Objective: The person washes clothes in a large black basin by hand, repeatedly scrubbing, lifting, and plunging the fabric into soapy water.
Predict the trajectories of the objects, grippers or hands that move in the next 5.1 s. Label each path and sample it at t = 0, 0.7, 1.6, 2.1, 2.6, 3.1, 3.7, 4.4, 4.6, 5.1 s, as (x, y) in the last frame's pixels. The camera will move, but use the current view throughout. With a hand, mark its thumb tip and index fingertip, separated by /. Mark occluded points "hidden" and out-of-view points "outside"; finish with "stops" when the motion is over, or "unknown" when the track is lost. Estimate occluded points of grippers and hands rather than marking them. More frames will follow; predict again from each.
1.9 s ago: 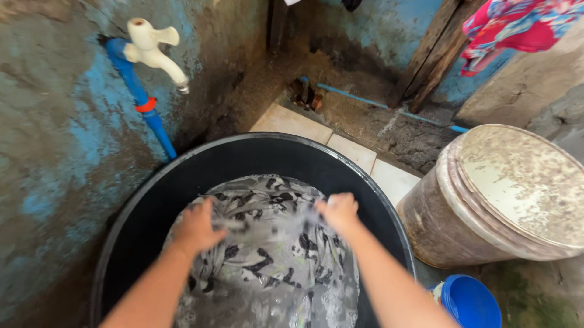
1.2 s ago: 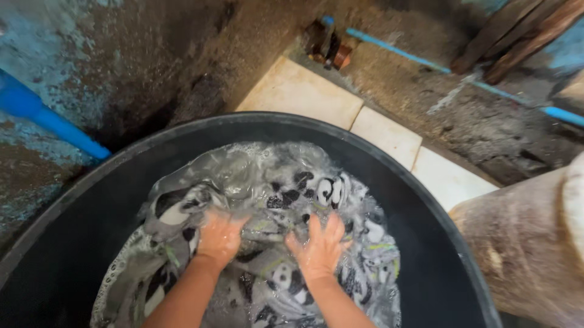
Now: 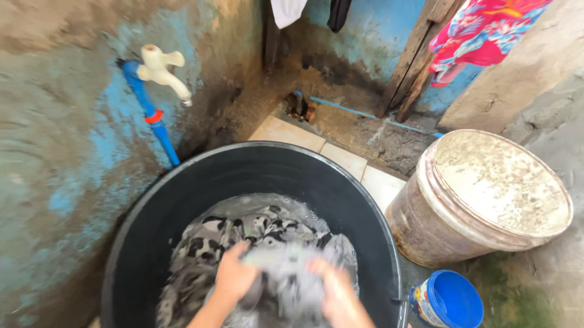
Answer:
grey panda-print cloth: (274, 269) (304, 207) (268, 267) (294, 265) (275, 256) (288, 259) (291, 240) (271, 244) stops
left hand: (260, 262)/(250, 239) (309, 174)/(297, 155) (229, 288)/(202, 284) (215, 257)/(211, 270) (223, 254)/(219, 221) (244, 278)/(257, 266) (221, 199)/(230, 179) (274, 242)/(258, 217) (256, 231)/(253, 217) (262, 229)/(257, 217)
right hand: (314, 263)/(315, 258) (346, 135)/(342, 130) outside/(263, 321) (392, 256)/(383, 249) (284, 266)/(284, 244) outside/(298, 319) (404, 190)/(399, 178) (285, 235)/(301, 215) (281, 231)/(295, 212) (280, 243)/(293, 220)

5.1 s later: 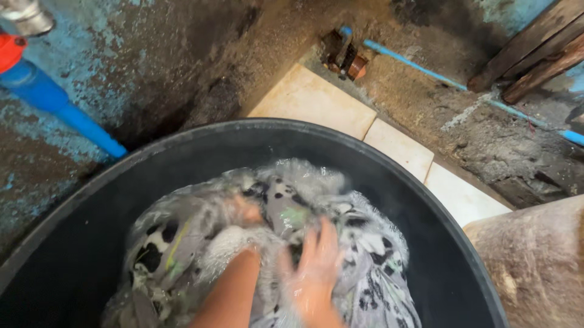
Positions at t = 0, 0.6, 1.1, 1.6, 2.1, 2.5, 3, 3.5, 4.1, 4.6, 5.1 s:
grey panda-print cloth: (274, 251) (269, 246) (266, 242) (264, 258) outside outside (283, 310) (269, 286) (265, 235) (249, 248) (265, 258)
left hand: (262, 223)/(258, 202) (240, 231)/(208, 194) (229, 218)/(245, 195) (234, 225)/(251, 193) outside/(210, 309) (142, 271)/(162, 194) (210, 275)/(204, 195) outside/(230, 274) (261, 263)/(258, 222) (262, 269)/(272, 231) (236, 230)/(205, 192)
right hand: (286, 256)/(311, 224) (260, 259)/(266, 235) (285, 237)/(281, 194) (283, 263)/(291, 232) outside outside/(492, 213) (485, 222)/(471, 210) (322, 294)/(342, 259) (287, 247)/(295, 222) (299, 259)/(292, 256) (315, 240)/(328, 213)

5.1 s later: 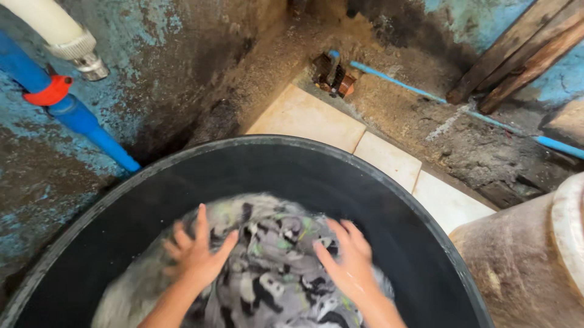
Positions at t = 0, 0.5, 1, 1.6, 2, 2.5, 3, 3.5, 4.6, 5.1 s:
grey panda-print cloth: (269, 269) (276, 277) (293, 306) outside outside (290, 324) (277, 302) (278, 284) (296, 326) (269, 301)
left hand: (241, 243)/(212, 208) (275, 257)/(264, 239) (234, 254)/(261, 259) (250, 235)/(261, 247) (188, 134)/(195, 171) (180, 237)/(175, 188) (249, 265)/(215, 235) (268, 256)/(250, 237) (264, 295)/(259, 304) (187, 195)/(190, 200)
right hand: (316, 249)/(328, 224) (286, 245)/(297, 230) outside/(222, 316) (322, 312)/(342, 284) (491, 300)/(477, 258) (449, 293)/(418, 255) (344, 281)/(367, 264) (299, 277)/(309, 238) (309, 282)/(318, 275) (354, 177)/(358, 151)

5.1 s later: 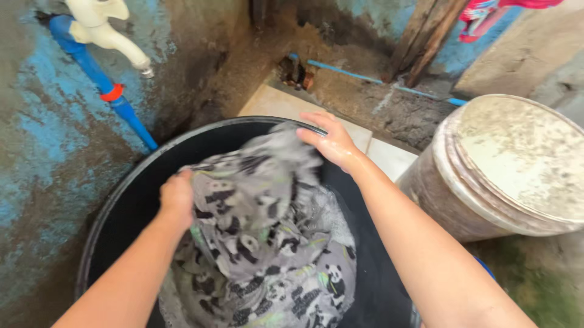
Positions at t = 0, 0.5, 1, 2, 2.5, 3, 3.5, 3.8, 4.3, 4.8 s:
grey panda-print cloth: (260, 232) (260, 242) (275, 261) (263, 239) (265, 255) (259, 235) (258, 246) (250, 238) (259, 234) (262, 231)
left hand: (191, 169)/(193, 176) (272, 275)/(256, 236) (221, 227)/(227, 211) (233, 257)/(217, 264) (203, 249)/(197, 245) (196, 187)/(183, 174) (242, 304)/(220, 292) (151, 270)/(154, 250) (211, 238)/(197, 215) (228, 296)/(210, 271)
right hand: (304, 134)/(305, 119) (310, 286)/(319, 275) (384, 225)/(377, 207) (323, 291)/(326, 285) (362, 248)/(362, 252) (379, 173)/(370, 173) (290, 294)/(288, 302) (370, 182)/(360, 193) (321, 224)/(320, 225) (312, 282)/(308, 252)

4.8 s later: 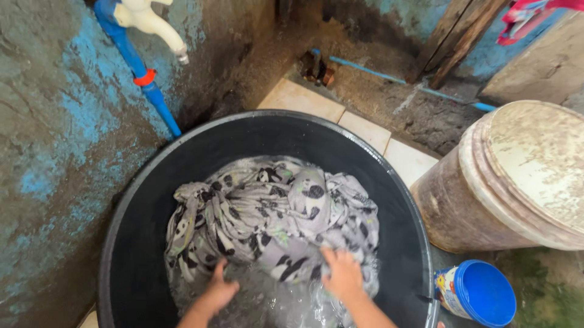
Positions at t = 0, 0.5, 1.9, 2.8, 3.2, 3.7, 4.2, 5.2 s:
grey panda-print cloth: (274, 223) (271, 224) (271, 228) (278, 224) (273, 224) (293, 237) (331, 249) (277, 231)
left hand: (237, 286)/(220, 260) (212, 260)/(181, 256) (229, 239)/(212, 225) (289, 231)/(298, 237) (275, 239)/(288, 246) (230, 175)/(234, 178) (198, 65)/(197, 67) (276, 194)/(275, 185)
right hand: (323, 279)/(321, 248) (276, 238)/(276, 203) (333, 279)/(336, 266) (272, 239)/(286, 246) (275, 236)/(285, 244) (394, 178)/(393, 177) outside (343, 231)/(344, 224)

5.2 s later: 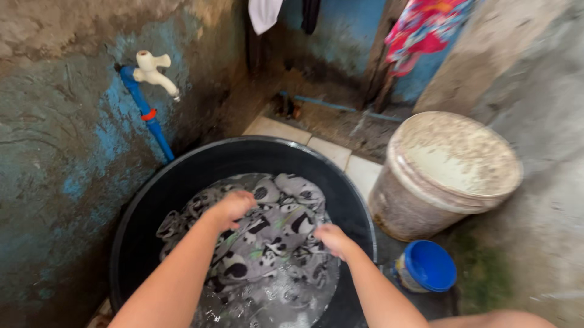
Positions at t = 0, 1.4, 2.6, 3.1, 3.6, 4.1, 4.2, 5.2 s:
grey panda-print cloth: (260, 237) (259, 231) (238, 205) (218, 210) (234, 221) (226, 218) (228, 215) (225, 197)
left hand: (255, 204)/(255, 200) (253, 190)/(254, 187) (200, 129)/(209, 127) (209, 162)/(242, 162) (249, 170)/(262, 173) (189, 121)/(198, 136) (191, 125)/(197, 140) (185, 117)/(193, 109)
right hand: (314, 233)/(316, 230) (291, 176)/(302, 188) (260, 205)/(273, 197) (206, 189)/(211, 167) (235, 190)/(233, 179) (257, 227)/(253, 207) (269, 217)/(268, 200) (267, 232)/(274, 219)

